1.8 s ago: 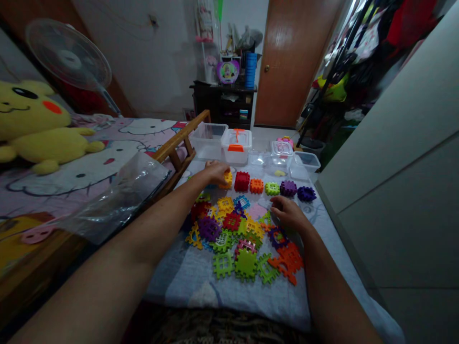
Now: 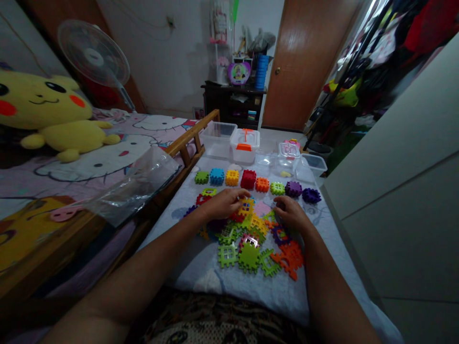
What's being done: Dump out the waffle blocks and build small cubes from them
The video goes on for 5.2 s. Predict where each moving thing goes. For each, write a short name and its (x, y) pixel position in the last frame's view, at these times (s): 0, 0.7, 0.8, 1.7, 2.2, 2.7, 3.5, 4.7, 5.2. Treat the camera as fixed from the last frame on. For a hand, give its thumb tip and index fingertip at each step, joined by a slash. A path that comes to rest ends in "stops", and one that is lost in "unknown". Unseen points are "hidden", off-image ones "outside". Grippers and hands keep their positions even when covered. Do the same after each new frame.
yellow waffle block: (246, 206) (246, 214) (246, 214) (246, 214) (246, 214) (247, 211) (250, 212) (249, 212) (240, 194)
left hand: (241, 203)/(251, 198) (225, 210)/(228, 205) (226, 209)/(229, 206) (236, 201)/(240, 200) (244, 229)/(246, 207) (244, 219)/(246, 204) (248, 222)/(247, 211) (248, 220)/(248, 210) (239, 202)/(240, 188)

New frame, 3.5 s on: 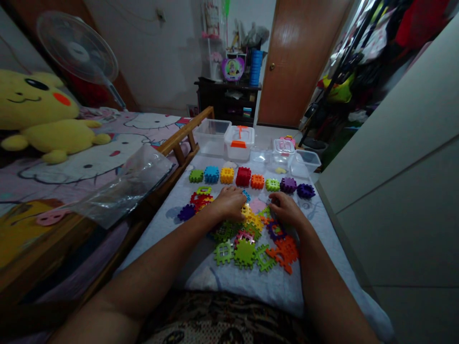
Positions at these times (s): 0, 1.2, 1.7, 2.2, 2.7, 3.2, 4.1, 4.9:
yellow waffle block: (245, 209) (244, 209) (235, 191) (228, 168) stops
red waffle block: (230, 212) (230, 212) (230, 212) (230, 212) (230, 212) (230, 212) (241, 211) (241, 209)
left hand: (244, 219)/(242, 208) (243, 217)/(243, 207) (234, 199)/(235, 185) (227, 176)/(229, 165) (228, 176)/(229, 166) (226, 174)/(229, 165) (238, 210)/(241, 198) (205, 205)/(209, 198)
right hand: (271, 205)/(268, 199) (271, 205)/(268, 199) (271, 205)/(268, 199) (272, 205)/(268, 200) (272, 205)/(268, 199) (271, 205)/(268, 199) (266, 204)/(262, 198) (246, 218)/(244, 207)

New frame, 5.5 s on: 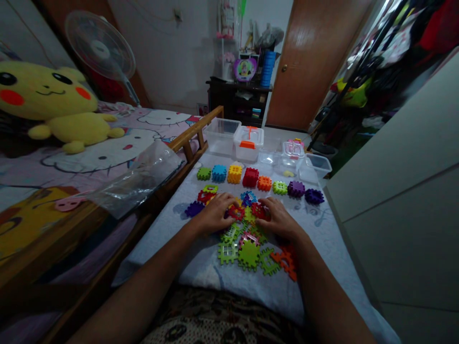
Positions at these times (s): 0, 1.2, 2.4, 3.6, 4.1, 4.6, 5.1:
red waffle block: (258, 211) (265, 200) (250, 211) (251, 170) stops
red waffle block: (236, 211) (253, 214) (250, 214) (251, 174) stops
lime green waffle block: hidden hidden hidden (252, 216) (252, 216) (269, 208) (269, 212)
left hand: (232, 217)/(239, 209) (249, 205)/(253, 203) (211, 192)/(211, 191) (210, 192)/(210, 192) (212, 196)/(215, 192) (214, 196)/(216, 193) (214, 189)/(219, 189)
right hand: (257, 220)/(256, 204) (264, 210)/(262, 193) (253, 220)/(247, 205) (257, 180)/(256, 170) (260, 214)/(253, 206) (270, 207)/(269, 206) (269, 219)/(267, 208)

